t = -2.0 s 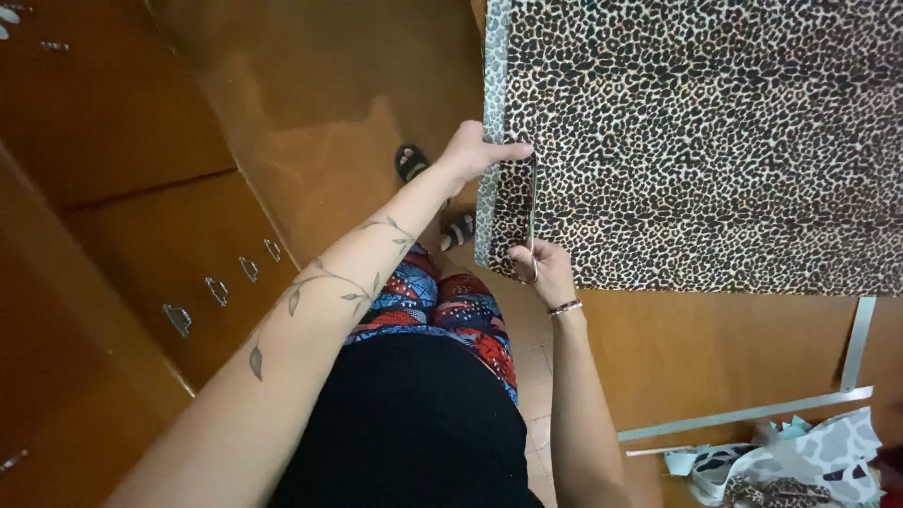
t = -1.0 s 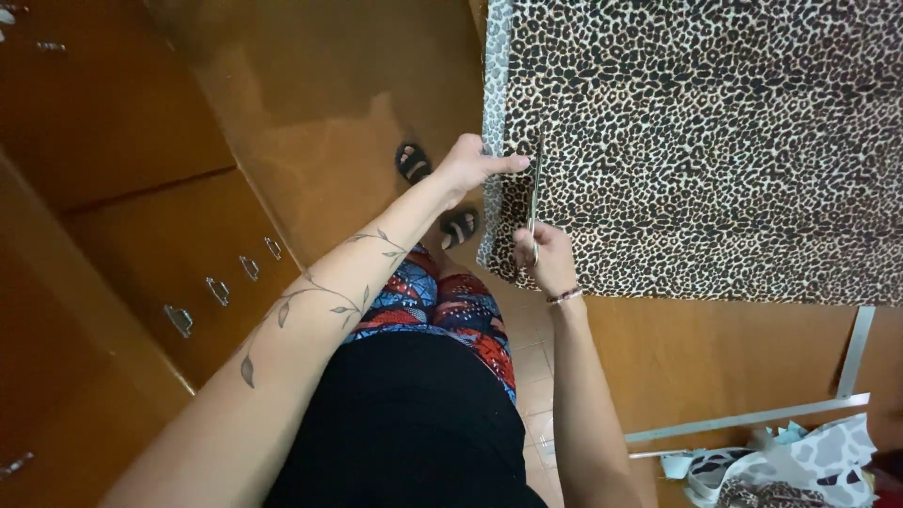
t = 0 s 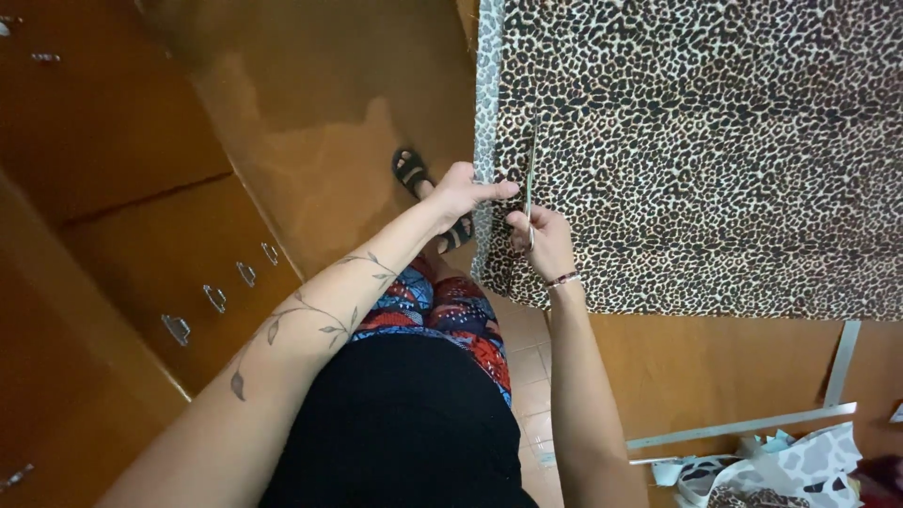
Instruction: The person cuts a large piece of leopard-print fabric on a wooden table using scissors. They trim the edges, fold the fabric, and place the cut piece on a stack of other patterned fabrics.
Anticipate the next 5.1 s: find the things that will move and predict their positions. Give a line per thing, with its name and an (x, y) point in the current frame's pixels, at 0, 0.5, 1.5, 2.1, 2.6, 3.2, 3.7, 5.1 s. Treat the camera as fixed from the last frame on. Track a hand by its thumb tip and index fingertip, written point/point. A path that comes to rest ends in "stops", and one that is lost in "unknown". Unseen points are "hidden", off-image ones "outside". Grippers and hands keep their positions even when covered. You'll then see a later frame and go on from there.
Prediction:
metal scissors: (531, 186) (532, 174) (535, 162) (536, 149) (538, 128) (535, 116) (539, 89) (542, 60)
large leopard-print fabric: (698, 158) (695, 155) (702, 115) (697, 96) (721, 81) (723, 57) (731, 47) (732, 40)
leopard-print strip with pale edge: (495, 162) (495, 165) (500, 134) (494, 115) (501, 95) (501, 72) (504, 63) (502, 49)
left hand: (500, 190)/(489, 189) (509, 191)/(499, 189) (523, 97)/(508, 97) (526, 91)/(508, 99) (527, 92)/(512, 96) (532, 92)/(518, 97) (535, 85)/(512, 99) outside
right hand: (502, 211)/(514, 235) (501, 195)/(513, 220) (507, 183)/(519, 211) (505, 173)/(520, 200) (515, 149)/(521, 176) (507, 145)/(519, 170) (512, 115)/(521, 141) (518, 81)/(525, 108)

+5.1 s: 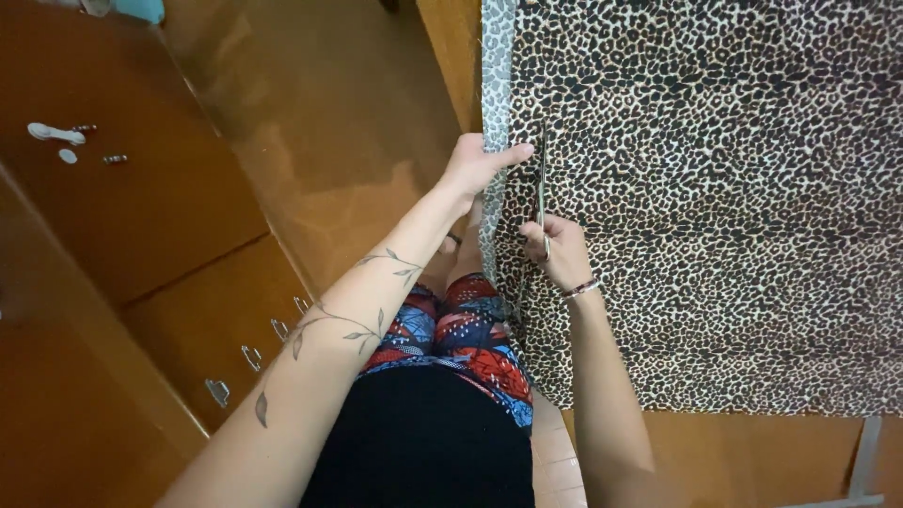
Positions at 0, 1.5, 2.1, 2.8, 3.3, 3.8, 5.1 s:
metal scissors: (542, 198) (544, 173) (544, 163) (547, 131) (545, 134) (545, 114) (546, 83)
large leopard-print fabric: (710, 206) (709, 184) (712, 178) (713, 176) (724, 160) (769, 133) (734, 52)
leopard-print strip with pale edge: (504, 198) (504, 188) (505, 182) (506, 185) (502, 181) (503, 144) (501, 105)
left hand: (535, 150)/(521, 152) (526, 156)/(514, 161) (528, 153)/(517, 160) (511, 152)/(499, 156) (539, 118)/(524, 123) (542, 46)/(522, 52) (538, 28)/(523, 32)
right hand: (520, 216)/(528, 236) (514, 194)/(531, 224) (515, 186)/(532, 215) (516, 155)/(533, 191) (515, 154)/(539, 189) (517, 137)/(525, 167) (518, 105)/(531, 131)

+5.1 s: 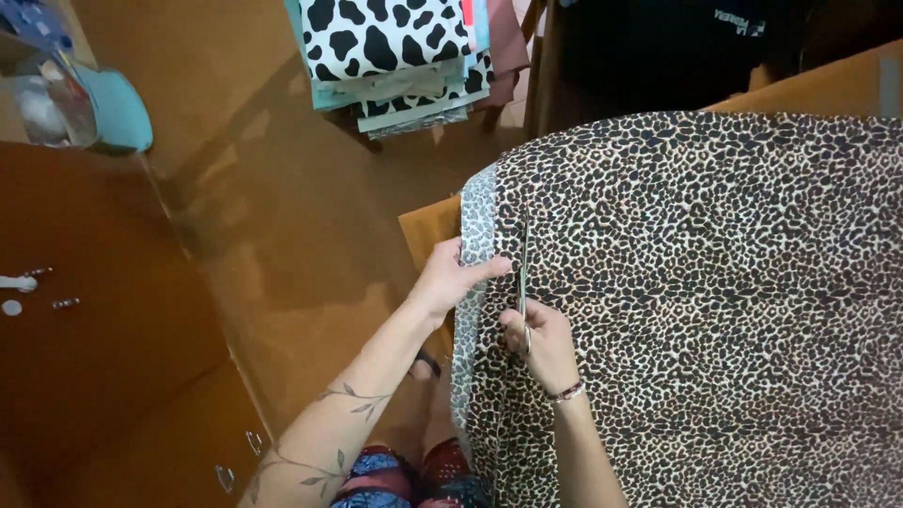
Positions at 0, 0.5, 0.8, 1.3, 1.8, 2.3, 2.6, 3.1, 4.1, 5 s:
metal scissors: (522, 288) (523, 281) (524, 283) (529, 264) (525, 268) (525, 261) (529, 244) (530, 239) (529, 233) (530, 206)
leopard-print strip with pale edge: (480, 322) (476, 320) (478, 317) (479, 298) (482, 278) (484, 252) (483, 252) (482, 259) (482, 248) (482, 241)
left hand: (515, 260)/(500, 253) (514, 258)/(502, 252) (512, 191)/(501, 192) (517, 190)/(502, 176) (508, 186)/(502, 180) (512, 160)/(507, 159) (517, 157)/(508, 159) (514, 160)/(506, 166) (533, 129)/(509, 135) (520, 121)/(509, 127)
right hand: (496, 307)/(509, 330) (493, 307)/(511, 334) (497, 307)/(508, 333) (502, 291)/(514, 312) (504, 298)/(514, 320) (500, 299)/(524, 320) (512, 277)/(521, 299) (503, 267)/(519, 293) (503, 267)/(515, 285) (499, 230)/(513, 259)

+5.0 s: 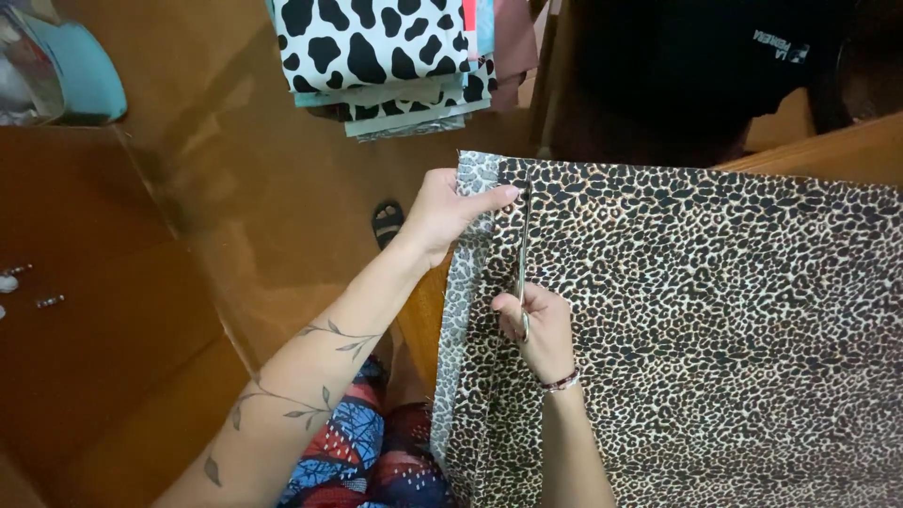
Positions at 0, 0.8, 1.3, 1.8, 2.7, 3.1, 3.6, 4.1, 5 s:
metal scissors: (523, 265) (526, 239) (609, 297) (776, 421) outside outside outside outside outside
large leopard-print fabric: (694, 339) (696, 337) (672, 353) (672, 353) (672, 353) (672, 353) (663, 419) (637, 426) (629, 425)
leopard-print strip with pale edge: (468, 317) (469, 321) (472, 331) (576, 407) outside outside hidden hidden hidden
left hand: (519, 190)/(507, 189) (515, 194)/(503, 193) (527, 237)/(516, 233) (495, 348)/(495, 318) outside outside outside outside outside
right hand: (489, 291)/(502, 319) (491, 269)/(511, 301) (511, 310)/(550, 289) (672, 368)/(689, 374) outside outside outside outside outside

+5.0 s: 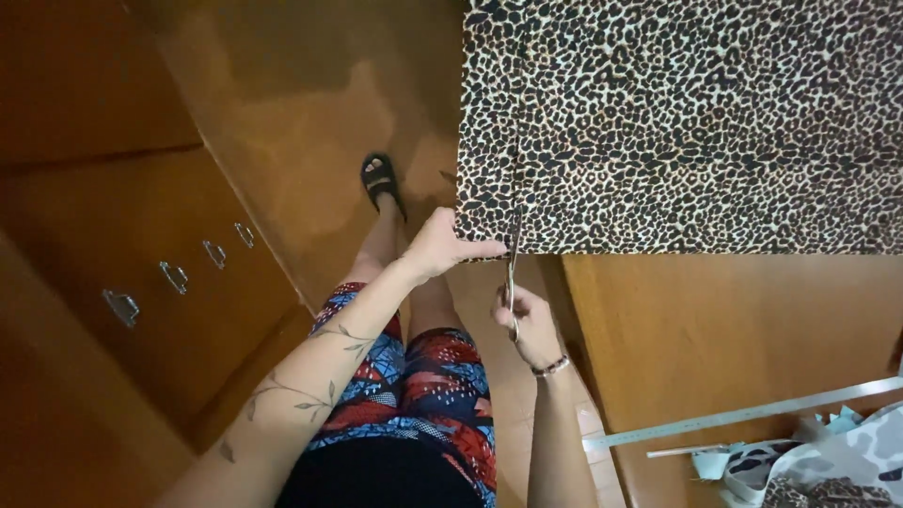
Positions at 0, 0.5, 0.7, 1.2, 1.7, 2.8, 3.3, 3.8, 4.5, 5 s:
metal scissors: (512, 271) (512, 256) (512, 259) (509, 259) (515, 242) (516, 225) (518, 223) (524, 191) (518, 197) (525, 148)
large leopard-print fabric: (680, 127) (676, 123) (675, 123) (672, 128) (674, 123) (674, 112) (679, 112) (686, 107) (680, 107) (701, 81)
left hand: (506, 248)/(493, 238) (509, 253)/(487, 246) (505, 252)/(486, 245) (511, 252)/(490, 248) (503, 249)/(484, 246) (499, 251)/(466, 252) (522, 138)/(513, 138) (514, 149)/(504, 151) (518, 141)/(504, 146) (502, 145)/(492, 149)
right hand: (485, 315)/(496, 313) (489, 299)/(497, 302) (480, 294)/(498, 306) (476, 291)/(497, 312) (484, 283)/(499, 292) (483, 257)/(498, 279) (483, 258)/(498, 281) (492, 229)/(507, 246) (489, 231)/(508, 258) (492, 179)/(501, 210)

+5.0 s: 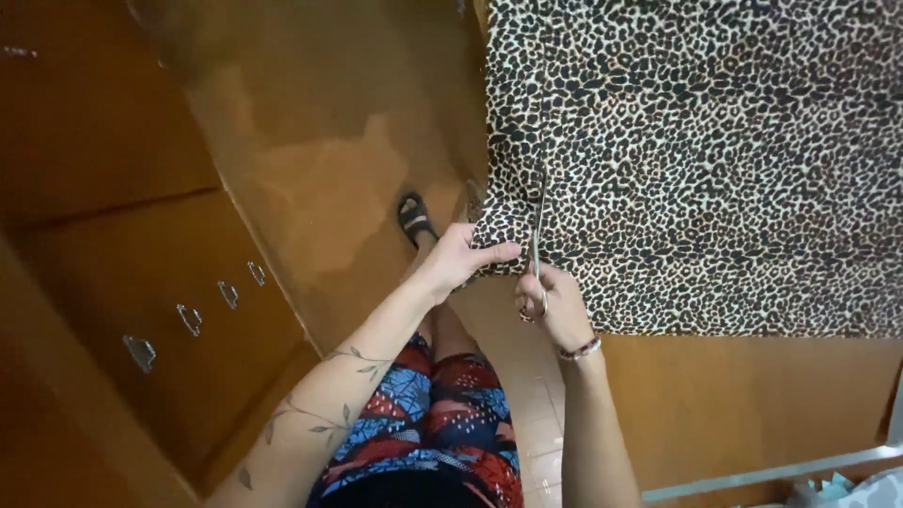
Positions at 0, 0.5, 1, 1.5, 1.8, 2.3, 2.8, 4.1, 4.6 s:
metal scissors: (538, 246) (534, 239) (539, 243) (545, 217) (538, 199) (541, 211) (545, 180) (551, 143) (550, 133)
large leopard-print fabric: (694, 167) (698, 157) (713, 151) (718, 143) (711, 117) (708, 122) (705, 123) (723, 69) (714, 61)
left hand: (518, 249)/(509, 249) (528, 245)/(516, 249) (537, 151)/(528, 162) (517, 166)/(507, 173) (527, 151)/(518, 161) (540, 153)/(529, 157) (524, 125)/(516, 143) (532, 78)/(521, 97) (536, 77)/(524, 98)
right hand: (508, 274)/(515, 297) (502, 273)/(518, 302) (507, 280)/(527, 303) (518, 249)/(531, 271) (510, 230)/(522, 256) (514, 239)/(535, 270) (520, 206)/(528, 237) (525, 178)/(530, 207) (518, 162)/(530, 194)

